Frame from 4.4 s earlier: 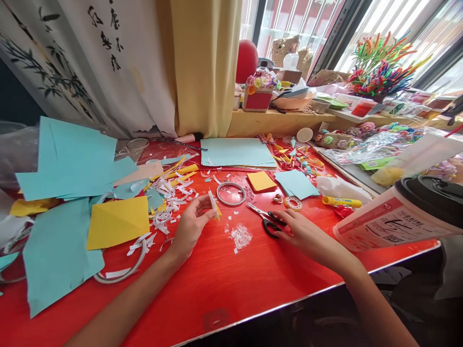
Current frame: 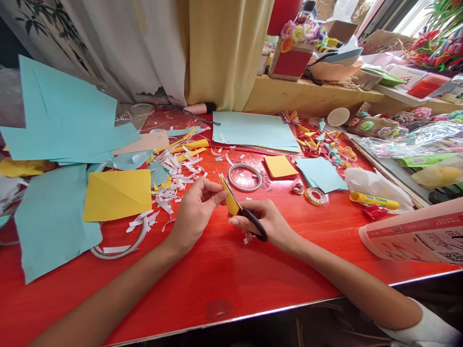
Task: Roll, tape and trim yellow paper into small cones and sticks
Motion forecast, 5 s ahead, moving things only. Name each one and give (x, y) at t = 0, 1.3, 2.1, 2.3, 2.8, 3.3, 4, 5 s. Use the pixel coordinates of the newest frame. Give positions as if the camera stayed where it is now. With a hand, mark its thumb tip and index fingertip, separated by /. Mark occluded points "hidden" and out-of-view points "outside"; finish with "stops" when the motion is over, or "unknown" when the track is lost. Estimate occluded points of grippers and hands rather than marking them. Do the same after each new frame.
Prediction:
black-handled scissors: (243, 211) (248, 208) (258, 196) (265, 189) (253, 199) (253, 196) (250, 201) (247, 206)
small yellow paper cone: (231, 200) (237, 205) (228, 198) (226, 198) (223, 185) (226, 180) (231, 197) (234, 199)
left hand: (227, 191)/(221, 193) (237, 198)/(228, 202) (231, 190)/(224, 189) (229, 189)/(223, 188) (221, 185)/(230, 180) (228, 187)/(227, 180) (233, 193)/(228, 187) (236, 197)/(228, 199)
right hand: (230, 225)/(240, 226) (232, 218)/(246, 224) (239, 206)/(250, 211) (252, 185)/(251, 198) (237, 205)/(239, 210) (238, 200)/(241, 208) (236, 211)/(238, 214) (233, 215)/(244, 220)

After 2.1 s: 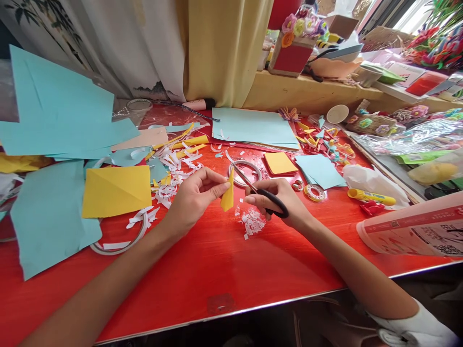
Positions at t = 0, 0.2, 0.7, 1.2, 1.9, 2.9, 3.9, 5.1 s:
black-handled scissors: (259, 192) (266, 185) (254, 195) (253, 192) (250, 196) (248, 202) (258, 195) (254, 196)
small yellow paper cone: (229, 194) (227, 194) (224, 180) (227, 176) (232, 192) (235, 195) (213, 174) (214, 178)
left hand: (232, 186)/(225, 185) (230, 185)/(224, 184) (222, 181)/(230, 176) (229, 182)/(227, 176) (234, 189)/(229, 182) (237, 193)/(229, 195) (212, 171)/(211, 166) (213, 174)/(211, 171)
right hand: (240, 202)/(251, 207) (253, 181)/(251, 194) (238, 200)/(240, 206) (239, 196)/(242, 204) (237, 206)/(239, 209) (234, 210)/(245, 215) (245, 205)/(244, 205) (241, 209)/(244, 208)

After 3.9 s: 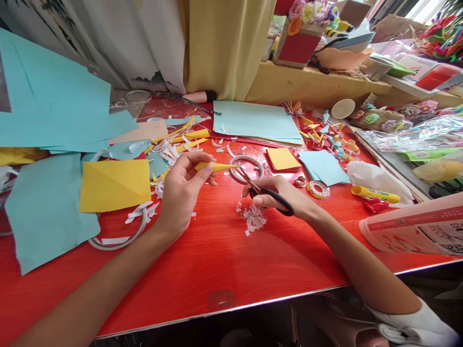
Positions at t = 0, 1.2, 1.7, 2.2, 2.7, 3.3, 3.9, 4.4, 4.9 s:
black-handled scissors: (260, 191) (256, 191) (258, 193) (255, 198) (254, 201) (253, 200) (254, 199) (268, 186) (268, 176)
small yellow paper cone: (214, 168) (216, 172) (218, 174) (214, 173) (215, 176) (213, 174) (211, 172) (206, 168) (247, 174)
left hand: (213, 165)/(212, 160) (214, 168)/(212, 165) (217, 169)/(216, 166) (213, 167)/(215, 164) (212, 169)/(213, 166) (210, 169)/(213, 165) (209, 167)/(211, 163) (200, 158)/(201, 156) (229, 192)/(243, 183)
right hand: (248, 201)/(246, 201) (243, 205)/(246, 204) (244, 206)/(249, 207) (242, 211)/(254, 214) (241, 214)/(253, 218) (241, 215)/(251, 218) (241, 215)/(253, 214) (253, 194)/(265, 202) (252, 187)/(246, 177)

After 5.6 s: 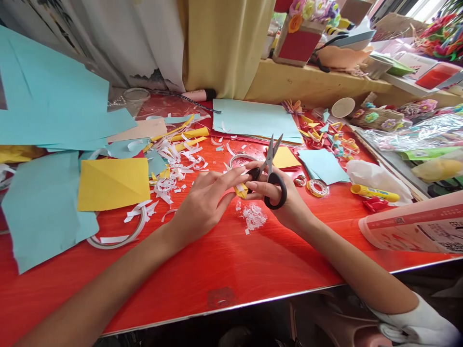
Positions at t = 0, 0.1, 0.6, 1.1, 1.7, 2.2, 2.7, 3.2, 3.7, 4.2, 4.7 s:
black-handled scissors: (270, 172) (270, 172) (266, 172) (265, 173) (261, 177) (267, 182) (263, 187) (263, 186) (267, 178) (265, 175) (276, 169)
small yellow paper cone: (242, 190) (240, 189) (239, 188) (240, 187) (239, 186) (241, 183) (240, 184) (239, 186) (236, 181) (236, 183) (227, 177)
left hand: (235, 194)/(248, 169) (232, 193)/(246, 167) (233, 192)/(244, 174) (233, 190)/(242, 173) (233, 192)/(242, 176) (232, 192)/(241, 184) (235, 198)/(242, 190) (234, 194)/(240, 191) (171, 141)/(177, 142) (211, 168)/(217, 157) (213, 171)/(216, 168)
right hand: (249, 186)/(248, 166) (248, 186)/(248, 167) (245, 191)/(246, 168) (247, 192)/(244, 169) (245, 196)/(241, 173) (245, 195)/(248, 172) (243, 199)/(247, 179) (242, 201)/(245, 178) (246, 195)/(249, 174) (246, 195)/(243, 173) (253, 186)/(252, 160)

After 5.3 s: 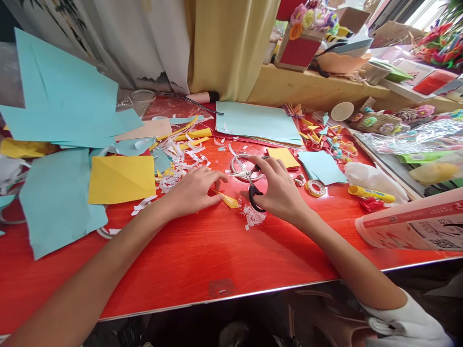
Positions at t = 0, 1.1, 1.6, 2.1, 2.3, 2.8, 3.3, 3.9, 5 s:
left hand: (224, 195)/(226, 186) (221, 191)/(224, 195) stops

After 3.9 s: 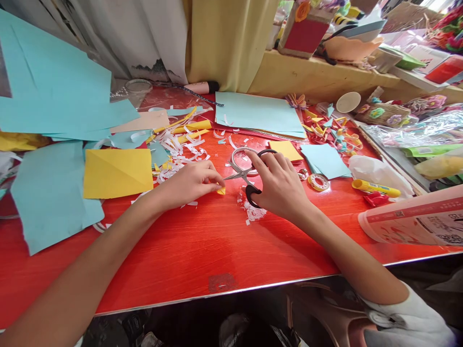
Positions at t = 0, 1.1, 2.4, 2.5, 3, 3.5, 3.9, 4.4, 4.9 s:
black-handled scissors: (248, 174) (248, 174) (237, 192) (238, 193) (239, 194) (237, 191) (238, 191) (238, 191) (238, 185)
small yellow paper cone: (221, 191) (221, 194) (221, 196) (221, 196) (221, 196) (231, 177) (234, 177) (244, 170) (249, 165)
left hand: (222, 185)/(224, 189) (224, 185)/(224, 190) (222, 185)/(221, 190) (220, 174)/(222, 178) (224, 168)/(222, 179) (222, 184)/(217, 184) (219, 183)/(218, 189) (222, 186)/(221, 193) (218, 173)/(216, 181)
right hand: (253, 183)/(247, 152) (254, 183)/(246, 153) (241, 199)/(231, 185) (241, 198)/(230, 185) (242, 201)/(230, 179) (248, 197)/(236, 166) (248, 200)/(238, 168) (250, 199)/(241, 167) (249, 195)/(243, 162)

